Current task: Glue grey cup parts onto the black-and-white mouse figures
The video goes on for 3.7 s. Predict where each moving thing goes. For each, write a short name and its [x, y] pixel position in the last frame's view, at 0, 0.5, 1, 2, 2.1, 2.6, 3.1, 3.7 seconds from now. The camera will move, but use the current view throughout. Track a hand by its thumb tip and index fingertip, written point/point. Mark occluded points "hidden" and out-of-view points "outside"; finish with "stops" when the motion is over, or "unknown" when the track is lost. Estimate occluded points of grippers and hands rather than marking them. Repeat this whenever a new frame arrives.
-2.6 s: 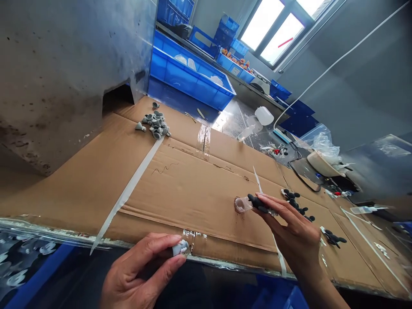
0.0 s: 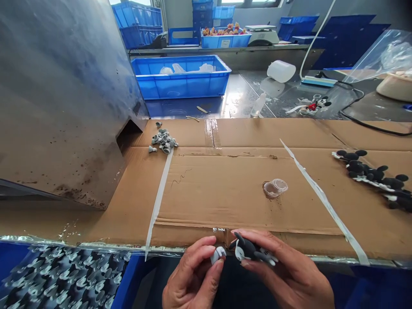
black-and-white mouse figure: [252, 251] [247, 250] [245, 249] [240, 251] stops
right hand: [244, 254]/[238, 235] [240, 250]/[236, 234] [240, 251]/[235, 234] [237, 253]/[231, 237] [237, 254]/[231, 237] [239, 257]/[233, 240] stops

